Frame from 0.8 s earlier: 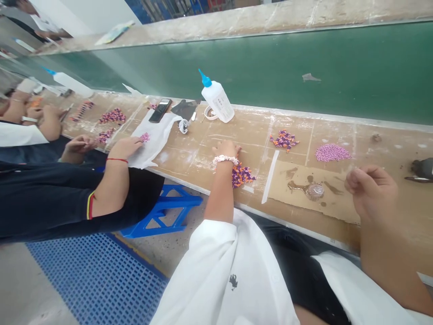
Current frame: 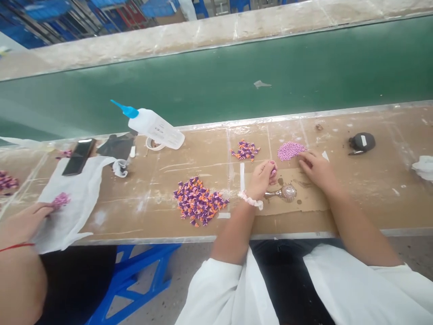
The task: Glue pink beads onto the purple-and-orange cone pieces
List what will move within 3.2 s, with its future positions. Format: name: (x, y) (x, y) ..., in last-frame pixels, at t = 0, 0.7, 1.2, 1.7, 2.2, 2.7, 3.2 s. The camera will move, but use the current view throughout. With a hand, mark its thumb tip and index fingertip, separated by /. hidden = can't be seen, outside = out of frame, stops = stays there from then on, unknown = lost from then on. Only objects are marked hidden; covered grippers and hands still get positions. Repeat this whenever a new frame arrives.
purple-and-orange cone piece: (273, 173) (274, 166) (273, 167) (273, 168) (263, 163) stops
left hand: (278, 159)/(275, 170) (270, 157)/(273, 167) (272, 156)/(275, 163) (271, 157)/(275, 163) (261, 152)/(265, 157) stops
right hand: (301, 161)/(295, 157) (305, 159)/(300, 160) (302, 160)/(297, 160) (304, 166)/(292, 164) (296, 165)/(284, 161) (295, 168)/(279, 167) (296, 170)/(281, 170)

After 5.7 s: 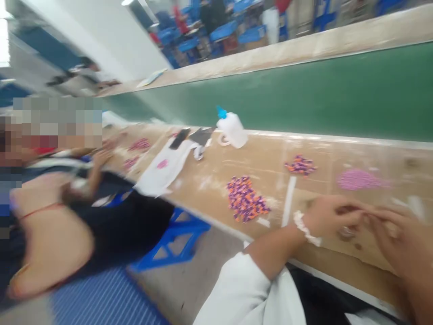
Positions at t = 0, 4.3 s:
left hand: (367, 216)/(374, 211) (343, 210)/(351, 212)

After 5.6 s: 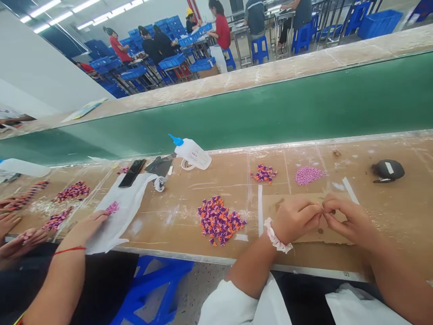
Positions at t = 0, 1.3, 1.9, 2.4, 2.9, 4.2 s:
purple-and-orange cone piece: hidden (324, 210) (307, 196) (295, 185) (293, 185) (319, 207)
thin wooden toothpick: hidden hidden hidden (317, 208) (311, 209) (327, 207)
left hand: (319, 214)/(320, 211) (317, 211)/(321, 211) (320, 211)/(322, 212) (297, 189)/(294, 176) (297, 188)/(292, 186) (321, 206)/(317, 204)

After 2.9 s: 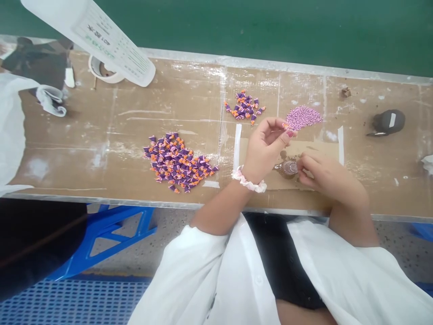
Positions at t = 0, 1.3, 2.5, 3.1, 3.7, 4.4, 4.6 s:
purple-and-orange cone piece: (288, 128) (316, 161) hidden hidden hidden hidden hidden
purple-and-orange cone piece: hidden hidden hidden hidden hidden (259, 148) (313, 154)
thin wooden toothpick: (296, 161) (323, 160) (335, 143) hidden hidden (312, 149) (315, 144)
left hand: (294, 132)/(285, 129) (325, 160)/(311, 156) (246, 112)/(248, 95) (196, 161)/(199, 157) (198, 160)/(201, 157) (250, 153)/(252, 155) (305, 157)/(306, 161)
right hand: (303, 170)/(308, 177) (319, 163)/(327, 170) (331, 150)/(337, 149) (331, 152)/(331, 153) (328, 149)/(331, 151) (312, 159)/(317, 157) (311, 162)/(315, 154)

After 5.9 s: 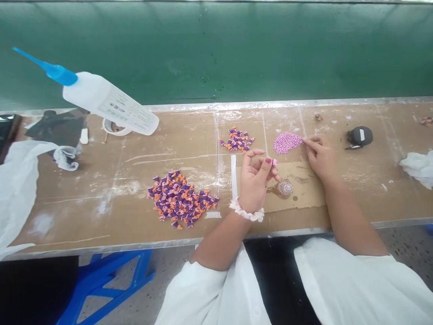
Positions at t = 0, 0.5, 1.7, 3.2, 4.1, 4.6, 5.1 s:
purple-and-orange cone piece: (274, 163) (275, 163) (302, 185) (305, 190) hidden hidden hidden
thin wooden toothpick: (302, 140) (310, 145) hidden hidden hidden hidden hidden
left hand: (276, 158)/(264, 155) (277, 157)/(269, 159) (308, 184)/(301, 185) (303, 189)/(301, 194) (299, 195)/(296, 192) (306, 195)/(294, 189) (275, 162)/(270, 160)
right hand: (307, 147)/(301, 140) (315, 149)/(311, 145) (304, 182)/(306, 185) (305, 189)/(309, 193) (304, 190)/(307, 198) unknown

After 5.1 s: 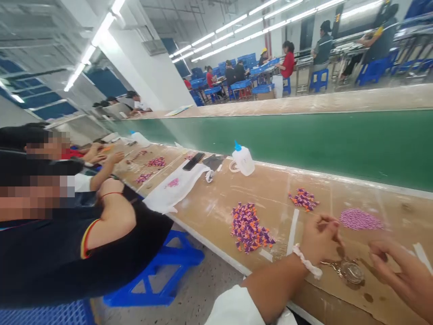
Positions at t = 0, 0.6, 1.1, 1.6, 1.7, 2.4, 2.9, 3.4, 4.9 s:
purple-and-orange cone piece: hidden (331, 218) (339, 224) (347, 230) (355, 240) (368, 257) (364, 253) (319, 204) hidden
thin wooden toothpick: hidden (370, 261) (362, 260) (363, 258) (370, 248) (372, 248) (368, 247) (371, 248) (385, 228)
left hand: (342, 225)/(337, 225) (334, 211)/(322, 212) (343, 218)/(334, 217) (354, 228)/(342, 224) (362, 237)/(350, 233) (371, 250)/(360, 249) (370, 252)/(354, 247) (322, 207)/(316, 202) (321, 219)/(322, 226)

